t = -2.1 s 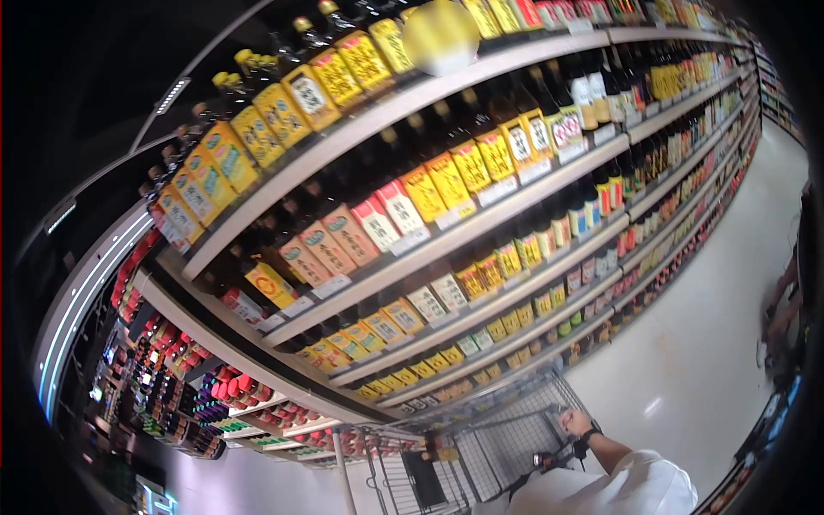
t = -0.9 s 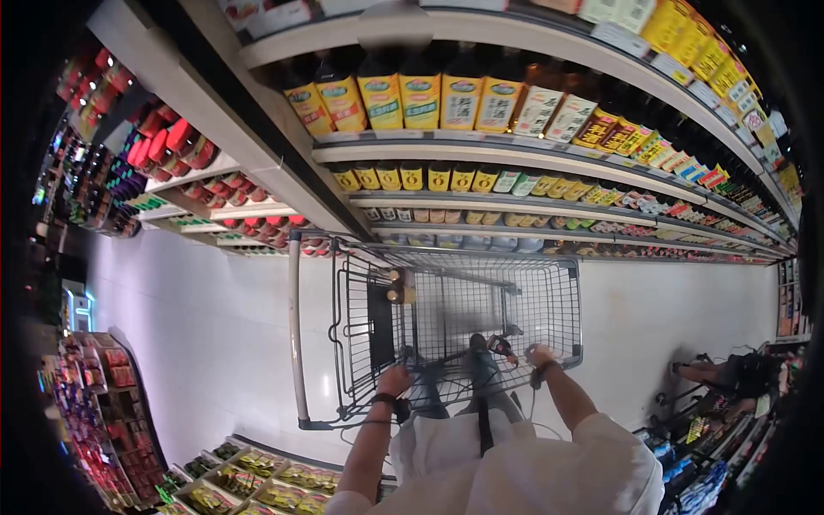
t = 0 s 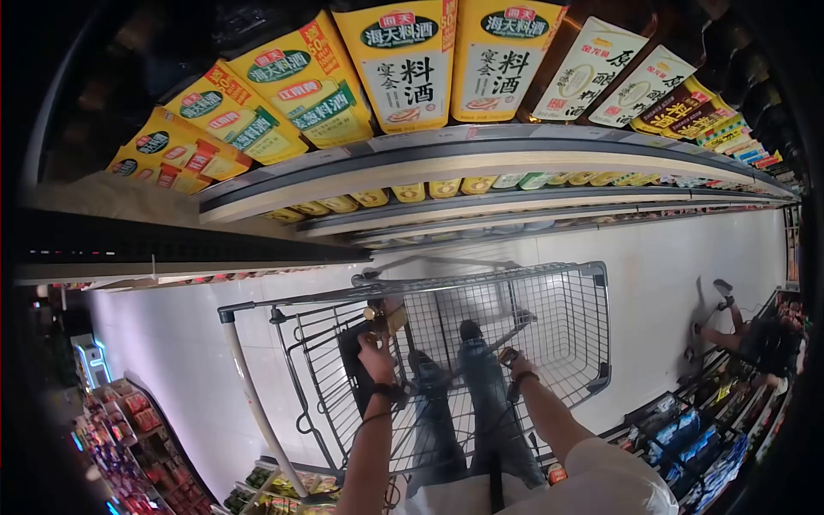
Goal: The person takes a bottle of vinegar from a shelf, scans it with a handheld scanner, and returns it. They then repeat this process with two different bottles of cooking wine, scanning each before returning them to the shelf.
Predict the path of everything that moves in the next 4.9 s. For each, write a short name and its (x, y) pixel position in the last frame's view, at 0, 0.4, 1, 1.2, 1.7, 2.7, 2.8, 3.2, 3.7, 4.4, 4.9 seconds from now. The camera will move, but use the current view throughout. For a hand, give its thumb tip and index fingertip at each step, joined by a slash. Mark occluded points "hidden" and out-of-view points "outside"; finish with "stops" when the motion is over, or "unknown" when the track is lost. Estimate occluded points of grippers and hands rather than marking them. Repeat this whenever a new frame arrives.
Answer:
yellow-label cooking wine bottle: (381, 330) (389, 339) (384, 445) (362, 453) (328, 456) (334, 462) (334, 460) (332, 468) (328, 472) (334, 472) (336, 479)
black and orange handheld scanner: (509, 357) (500, 357) (465, 375) (460, 388) (417, 456) (413, 453) (410, 462) (398, 468) (381, 477) (386, 476) (470, 359)
left hand: (386, 334)/(370, 334) (382, 359)/(368, 361) (315, 479)/(312, 472) (296, 493)/(304, 464) (292, 482)/(314, 468) (297, 483)/(323, 468) (297, 483)/(323, 468) (293, 490)/(316, 479) (292, 494)/(313, 482) (298, 495)/(318, 481) (305, 499)/(324, 486)
right hand: (510, 367)/(519, 352) (506, 374)/(512, 355) (441, 454)/(441, 422) (423, 478)/(426, 449) outside/(392, 501) (415, 501)/(405, 486) (408, 511)/(399, 498) (400, 508)/(385, 500) (388, 509)/(372, 502) (401, 502)/(383, 492) (476, 374)/(471, 359)

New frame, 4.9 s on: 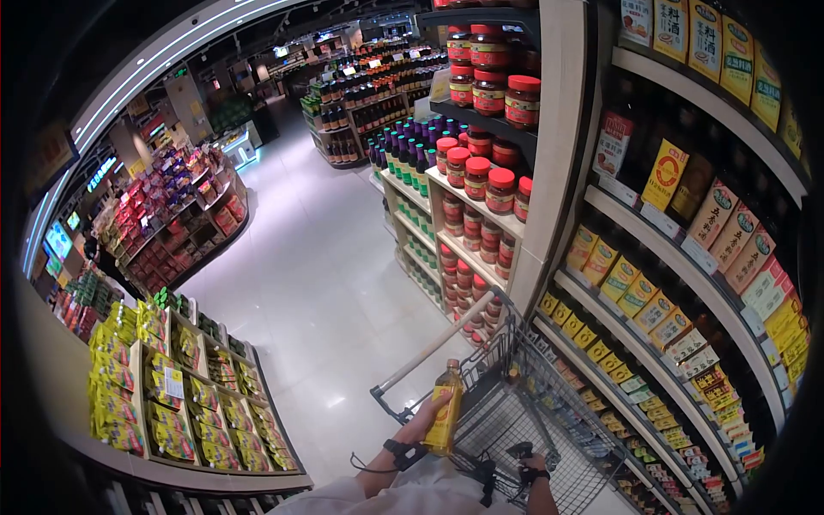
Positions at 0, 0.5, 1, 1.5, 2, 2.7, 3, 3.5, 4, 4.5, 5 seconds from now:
yellow-label cooking wine bottle: (443, 411) (452, 418) (494, 431) (595, 368) (709, 181) (698, 186) (693, 190) (692, 191) (690, 194) (695, 189) (695, 189)
black and orange handheld scanner: (521, 453) (515, 483) (514, 462) stops
left hand: (448, 393)/(454, 402) (459, 401)/(464, 412) (508, 425)/(499, 417) (466, 382)/(461, 361) (412, 379)/(406, 362) stops
right hand: (520, 460)/(523, 453) (518, 482)/(519, 481) (531, 421)/(527, 414) (591, 364)/(621, 348) (713, 159)/(731, 140) (697, 161)/(717, 148) (692, 158)/(717, 146) (700, 159)/(718, 137) (694, 164)/(697, 130) (662, 151)/(667, 128) (663, 154)/(668, 128)

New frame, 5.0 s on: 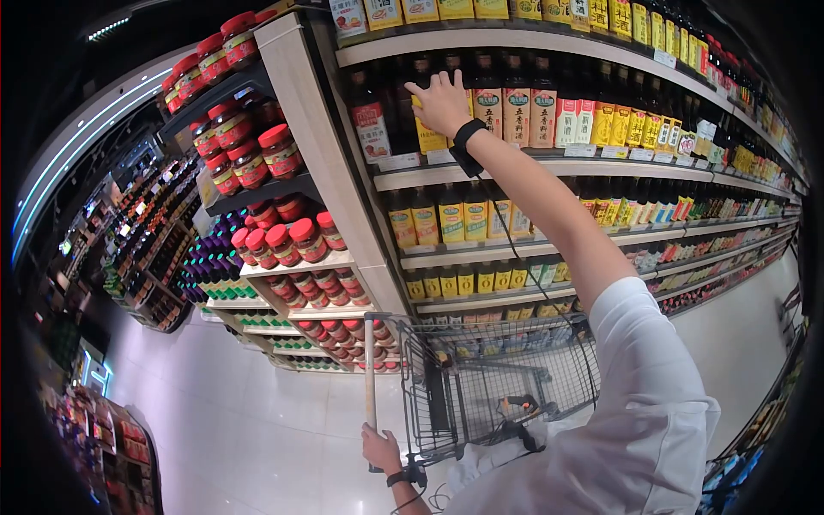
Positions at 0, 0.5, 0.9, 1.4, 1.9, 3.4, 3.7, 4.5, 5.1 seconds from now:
red-and-white-label cooking wine bottle: (445, 360) (445, 360) (445, 360) (445, 360) (445, 360) (483, 382) (497, 389) (471, 382) (444, 386)
black and orange handheld scanner: (519, 404) (519, 404) (519, 404) (519, 404) (515, 401) (524, 392) (526, 393) (523, 352) (512, 354)
left hand: (385, 433)/(367, 427) (385, 433)/(367, 427) (385, 433)/(367, 426) (387, 432)/(367, 425) (430, 400)/(426, 390) (474, 375)/(466, 372) (470, 378)/(464, 372) (426, 383)/(456, 363) (421, 367)/(441, 352)
right hand: (417, 107)/(410, 85) (415, 107)/(409, 84) (414, 108)/(409, 83) (491, 280)/(490, 278) (525, 395)/(527, 393) (526, 379)/(523, 381) (541, 376)/(530, 390) (506, 391)/(517, 368) (514, 386)/(532, 340)

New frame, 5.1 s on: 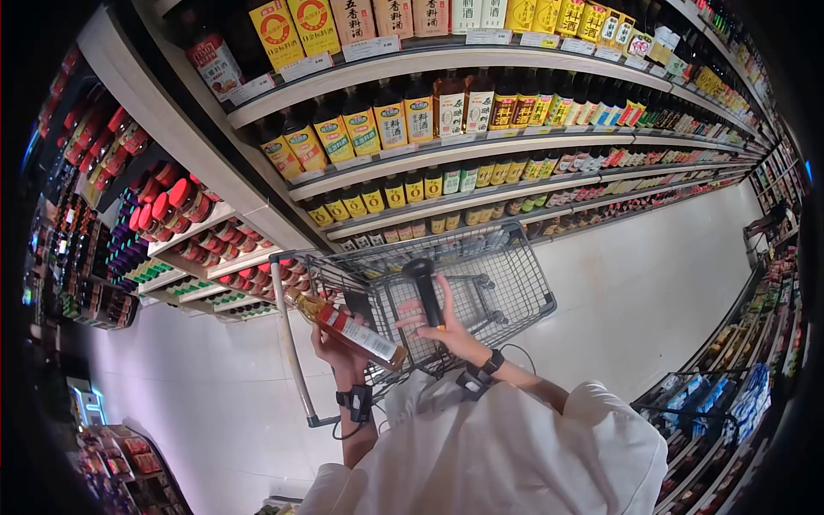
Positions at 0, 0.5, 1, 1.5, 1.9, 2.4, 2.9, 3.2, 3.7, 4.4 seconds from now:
red-and-white-label cooking wine bottle: (353, 332) (344, 340) (342, 340) (343, 340) (344, 341) (351, 347) (355, 354) (361, 349) (369, 351) (371, 321)
black and orange handheld scanner: (424, 286) (426, 296) (419, 335) (421, 337) (423, 333) (466, 285) (497, 316) (492, 326) hidden hidden
left hand: (311, 324)/(332, 302) (301, 332)/(323, 309) (307, 331)/(332, 318) (310, 331)/(334, 318) (311, 332)/(333, 319) (320, 335)/(337, 322) (328, 339)/(341, 328) (332, 338)/(340, 325) (346, 343)/(345, 329) (392, 361)/(360, 329)
right hand: (420, 335)/(436, 275) (445, 338)/(425, 308) (437, 359)/(430, 351) (440, 361)/(433, 353) (440, 357)/(441, 354) (458, 297)/(455, 300) (493, 309)/(495, 308) (490, 313)/(488, 312) (438, 291)/(429, 286) (330, 320)/(331, 298)

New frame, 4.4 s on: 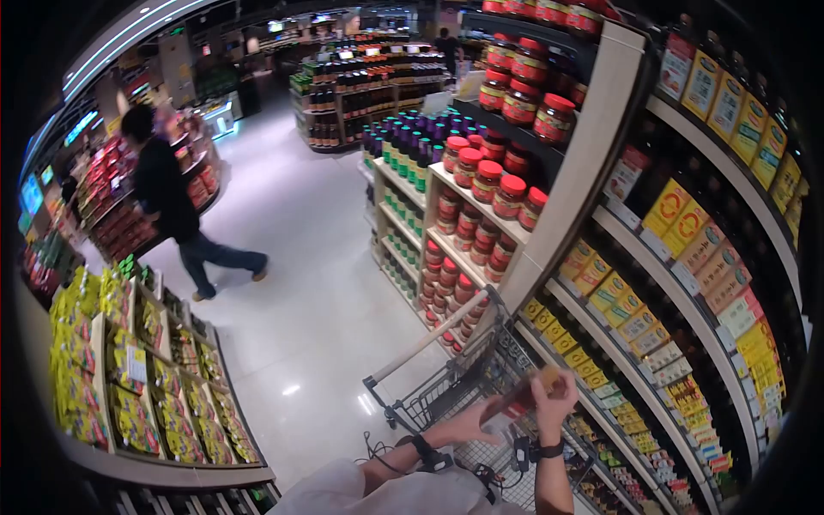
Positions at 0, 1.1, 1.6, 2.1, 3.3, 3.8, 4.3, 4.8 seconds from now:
red-and-white-label cooking wine bottle: (518, 403) (662, 174) (660, 176) (656, 175) (649, 187) stops
left hand: (503, 435)/(504, 398) (400, 367)/(390, 364) (401, 365)/(392, 361) (401, 365)/(392, 362) (402, 363)/(393, 361) (401, 364)/(393, 361) (397, 375)/(394, 362) (381, 375)/(391, 357)
right hand: (533, 379)/(546, 371) (657, 165)/(683, 136) (654, 164)/(679, 137) (652, 161)/(679, 140) (659, 172)/(674, 143) (660, 169)/(675, 141) (580, 405)/(580, 405) (482, 498)/(498, 497)

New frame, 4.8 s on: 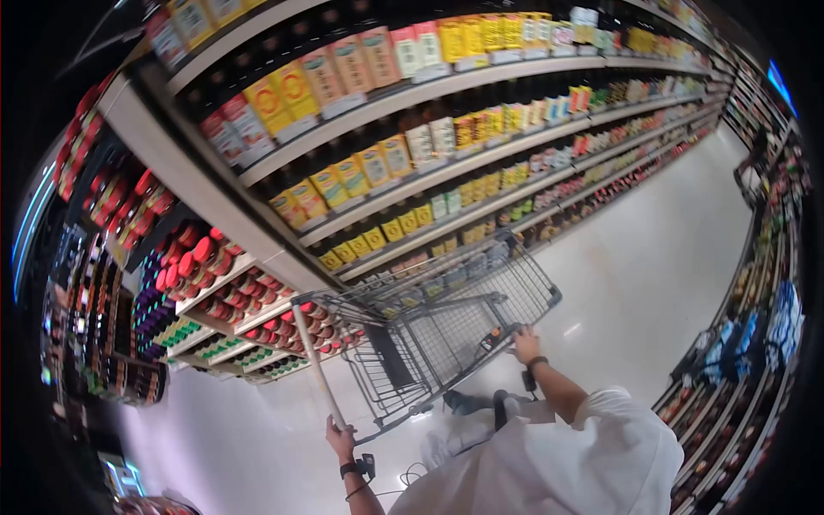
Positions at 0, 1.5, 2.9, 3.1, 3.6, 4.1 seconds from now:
wire shopping cart: (431, 328) (419, 425) (376, 382) (373, 377) (361, 370) (355, 362)
left hand: (349, 428)/(334, 414) outside (301, 473)/(291, 469) (296, 466)/(285, 462) (286, 455)/(282, 451) (282, 448)/(276, 443)
right hand: (508, 354)/(512, 338) (503, 423)/(504, 418) (459, 398)/(459, 393) (455, 395)/(455, 388) (447, 389)/(447, 383) (442, 386)/(444, 378)

